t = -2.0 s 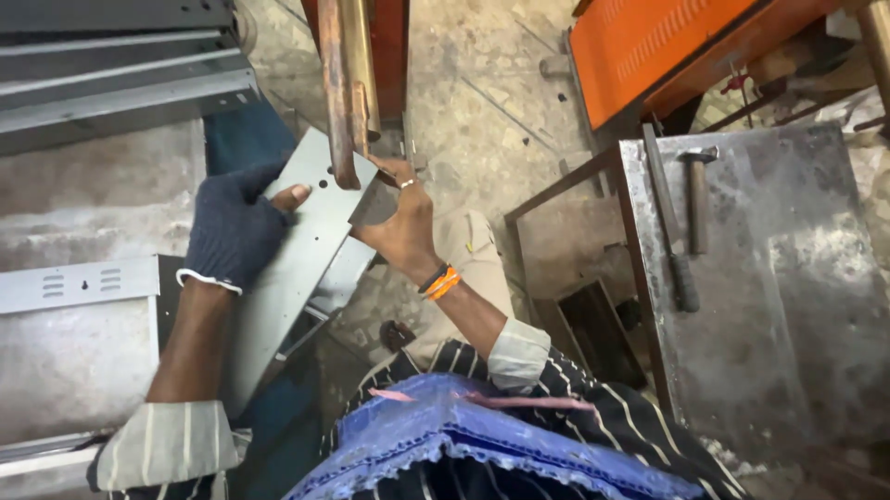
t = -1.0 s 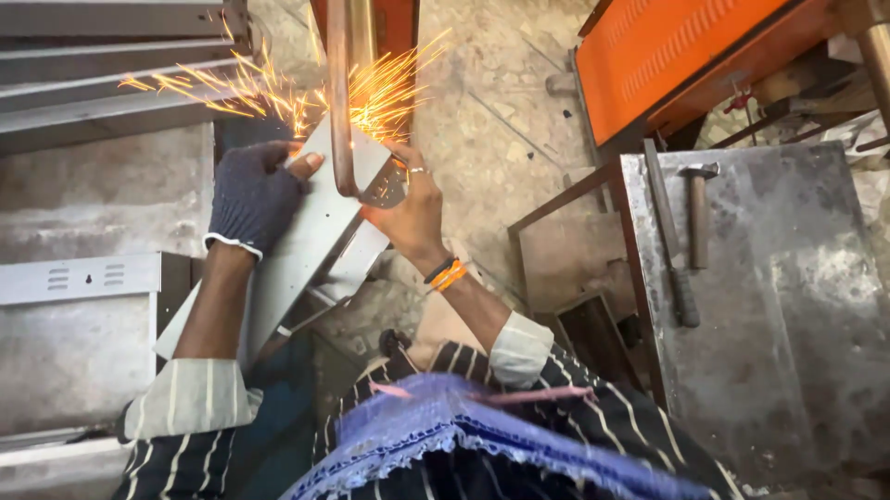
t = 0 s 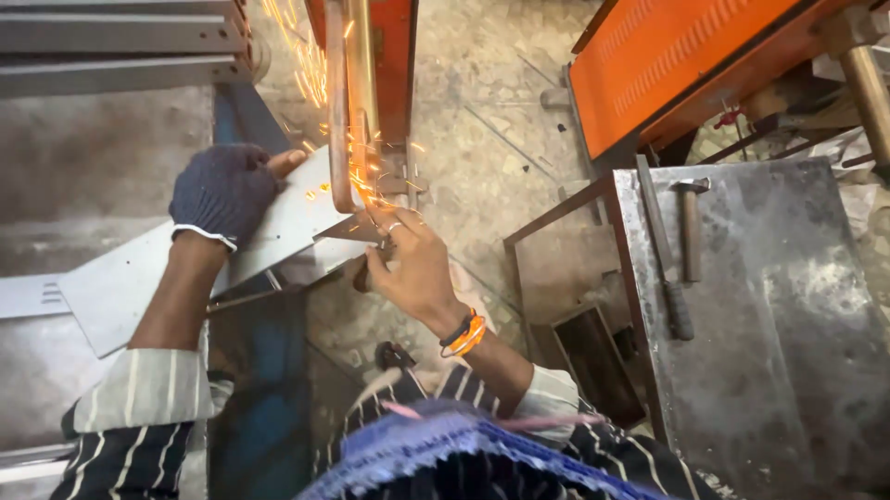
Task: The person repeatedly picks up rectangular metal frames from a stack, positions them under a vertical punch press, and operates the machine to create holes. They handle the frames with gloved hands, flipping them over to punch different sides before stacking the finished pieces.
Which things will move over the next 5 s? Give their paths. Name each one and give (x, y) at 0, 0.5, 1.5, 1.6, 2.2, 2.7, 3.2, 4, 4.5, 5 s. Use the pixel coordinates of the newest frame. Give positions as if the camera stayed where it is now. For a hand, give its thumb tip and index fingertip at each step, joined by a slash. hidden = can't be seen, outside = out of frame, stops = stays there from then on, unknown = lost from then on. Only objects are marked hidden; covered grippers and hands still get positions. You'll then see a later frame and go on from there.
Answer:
gray rectangular metal frame: (250, 250) (276, 304) (508, 434) (534, 435) (569, 392) (806, 423) outside outside outside outside
small flat metal strip: hidden (383, 224) (546, 325) (562, 325) (642, 312) (686, 165) (664, 181) (681, 204) (695, 230) (700, 248)
left hand: (301, 157)/(272, 175) (239, 157)/(265, 189) (524, 333)/(516, 319) (543, 338)/(535, 327) (627, 335)/(601, 330) (676, 193)/(671, 200) (661, 198)/(659, 202) (680, 216)/(670, 223) (692, 242)/(691, 242) (697, 261)/(701, 255)
right hand: (370, 250)/(369, 204) (386, 231)/(381, 210) (569, 338)/(570, 323) (646, 344)/(653, 324) (572, 415)/(585, 394) (668, 395)/(691, 403) (861, 320)/outside (836, 252)/(887, 251) (885, 226)/outside (880, 221)/outside

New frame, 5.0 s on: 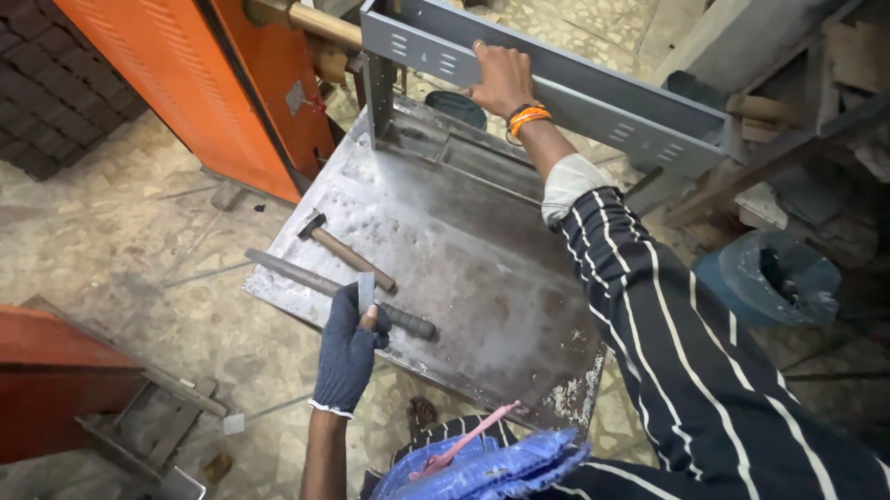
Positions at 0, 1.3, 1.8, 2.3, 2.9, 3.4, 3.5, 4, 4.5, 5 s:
gray rectangular metal frame: (535, 118) (448, 224) stops
small flat metal strip: (366, 292) outside hidden hidden hidden hidden hidden outside outside outside
left hand: (373, 307)/(375, 290) outside outside outside outside outside outside outside outside outside
right hand: (468, 90)/(478, 53) outside outside outside outside outside outside outside outside outside

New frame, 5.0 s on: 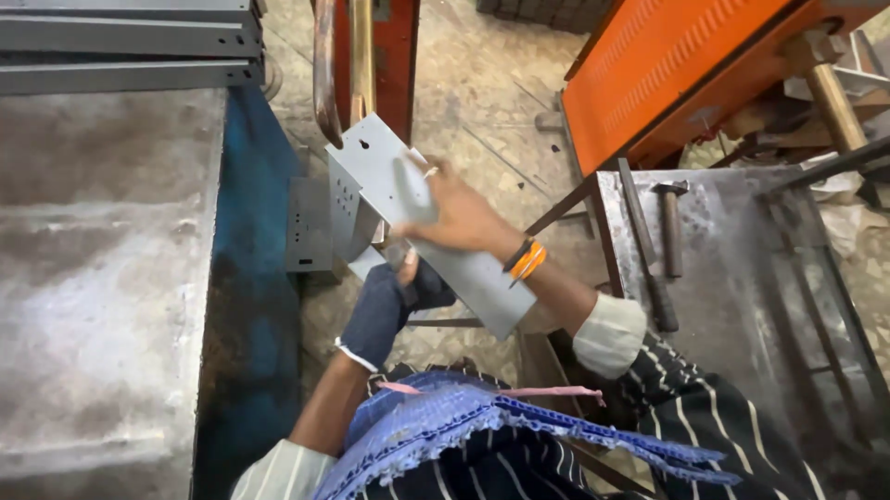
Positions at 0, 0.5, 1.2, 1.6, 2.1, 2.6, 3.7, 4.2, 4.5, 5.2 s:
gray rectangular metal frame: (424, 236) (398, 224) (409, 214) (401, 217) (409, 218) (408, 218) (405, 205) (412, 198) (420, 192) (420, 187)
small flat metal strip: (398, 256) (375, 224) (346, 183) (355, 182) (361, 183) (362, 181) (367, 166) hidden hidden hidden
left hand: (409, 253)/(428, 285) (321, 229)/(329, 209) (339, 151)/(343, 136) (360, 159)/(351, 136) (373, 159)/(351, 142) (373, 155)/(355, 137) (376, 143)/(365, 117) (379, 180)/(356, 118) (382, 184)/(351, 130) (388, 187)/(350, 135)
right hand: (402, 233)/(414, 153) (394, 242)/(403, 150) (402, 238)/(398, 150) (392, 240)/(401, 152) (393, 236)/(403, 152) (397, 237)/(403, 152) (392, 215)/(408, 137) (398, 211)/(409, 135) (399, 213)/(407, 136) (405, 223)/(406, 140)

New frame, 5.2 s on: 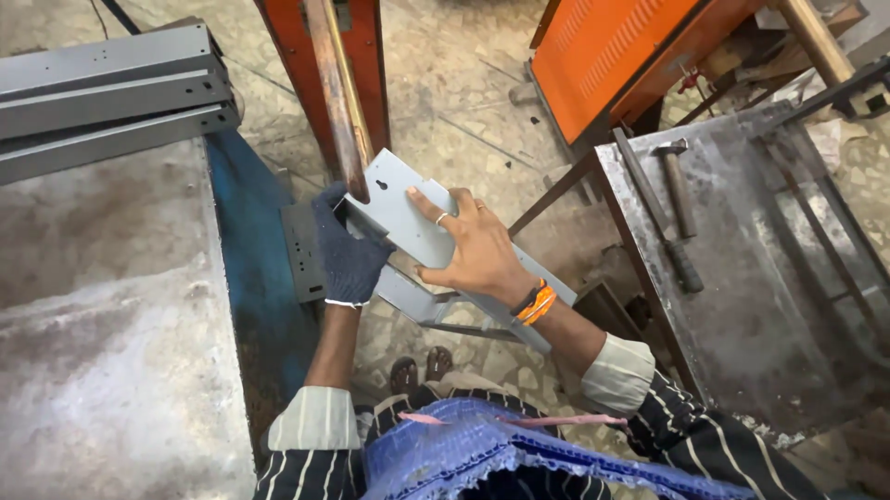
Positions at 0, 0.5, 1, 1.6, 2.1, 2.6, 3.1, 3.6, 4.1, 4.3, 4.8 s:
gray rectangular metal frame: (445, 253) (444, 263) (443, 266) (450, 275) (450, 275) (449, 274) (449, 272) (448, 272) (447, 272) (446, 266) (442, 263)
left hand: (393, 233)/(346, 190) (374, 216)/(337, 193) (369, 207)/(332, 189) (380, 217)/(338, 204) (381, 222)/(338, 206) (392, 228)/(339, 201) (377, 215)/(339, 199) (383, 215)/(337, 200) (365, 218)/(338, 199) (383, 208)/(337, 188) (387, 226)/(338, 175)
right hand: (422, 272)/(408, 190) (406, 282)/(405, 189) (411, 274)/(396, 194) (409, 284)/(398, 206) (415, 289)/(399, 208) (413, 287)/(400, 205) (410, 285)/(398, 204) (410, 285)/(398, 202) (406, 284)/(399, 200) (405, 278)/(397, 192) (399, 273)/(394, 187)

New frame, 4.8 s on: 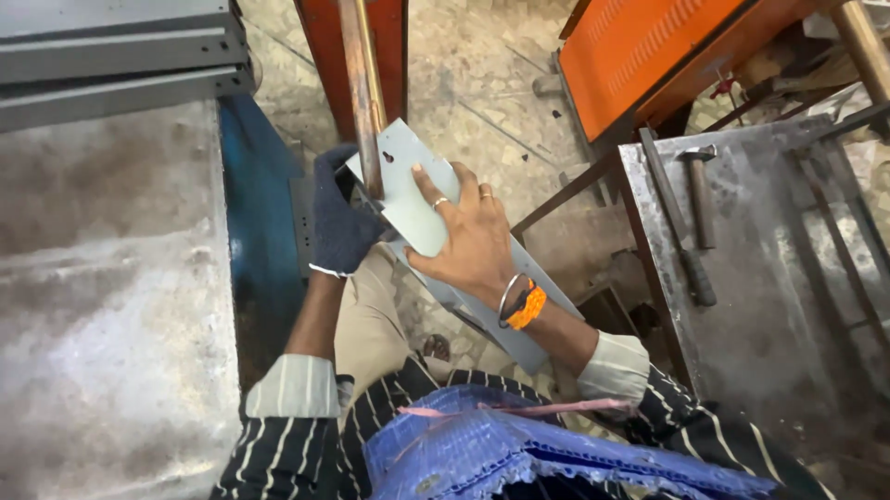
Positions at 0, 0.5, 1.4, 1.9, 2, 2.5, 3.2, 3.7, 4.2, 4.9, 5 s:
gray rectangular metal frame: (456, 247) (462, 243) (482, 216) (483, 216) (480, 218) (470, 257) (497, 262) (561, 305) (593, 337) (575, 312) (581, 309)
small flat metal strip: hidden hidden hidden hidden hidden hidden (421, 242) (465, 258) (460, 227) (483, 221) (494, 219)
left hand: (402, 207)/(357, 151) (408, 212)/(348, 147) (426, 217)/(361, 179) (429, 218)/(347, 171) (429, 221)/(361, 170) (415, 230)/(378, 175) (439, 239)/(405, 177) (456, 248)/(457, 228) (457, 249)/(458, 247) (480, 241)/(480, 250) (490, 241)/(486, 248)
right hand: (412, 255)/(413, 165) (420, 252)/(414, 168) (460, 236)/(423, 168) (457, 244)/(427, 171) (456, 245)/(428, 171) (436, 269)/(436, 188) (453, 266)/(487, 181) (512, 302)/(559, 220) (576, 351)/(664, 261) (663, 348)/(719, 242) (683, 339)/(729, 232)

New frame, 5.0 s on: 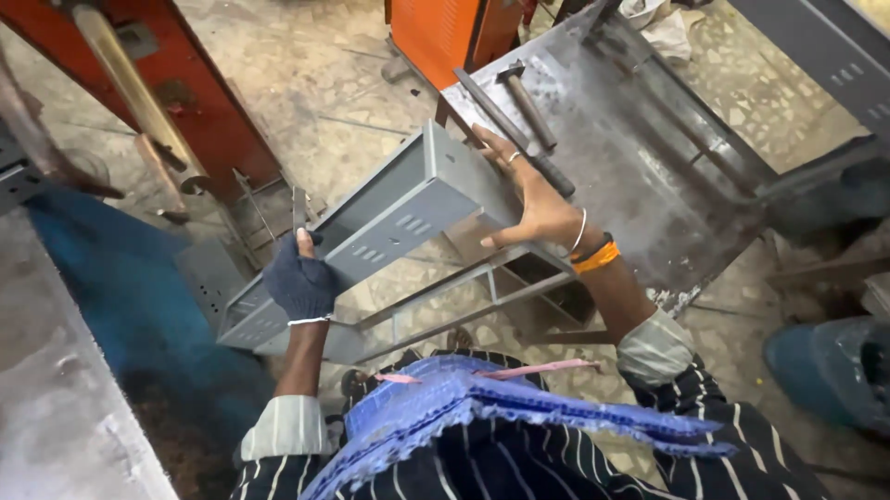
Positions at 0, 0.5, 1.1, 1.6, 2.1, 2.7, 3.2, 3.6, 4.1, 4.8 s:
gray rectangular metal frame: (403, 257) (338, 270) (366, 265) (371, 276) (333, 271) (373, 278) (315, 335) (287, 359) (213, 378) (167, 333)
small flat metal strip: (299, 210) (401, 173) (384, 198) (388, 204) (394, 212) (320, 232) (270, 245) (213, 275) (102, 327) (53, 275)
left hand: (300, 232)/(312, 240) (405, 198)/(401, 201) (383, 234)/(372, 211) (408, 222)/(399, 215) (379, 240)/(375, 206) (225, 244)/(238, 264) (263, 265)/(285, 287) (214, 295)/(240, 318) (95, 351)/(138, 351) (41, 294)/(79, 297)
right hand: (484, 243)/(476, 130) (429, 259)/(417, 208) (424, 264)/(444, 233) (423, 265)/(418, 237) (412, 262)/(417, 258) (430, 262)/(450, 250) (406, 253)/(386, 233) (343, 253)/(332, 249) (242, 336)/(213, 237) (180, 284)/(154, 183)

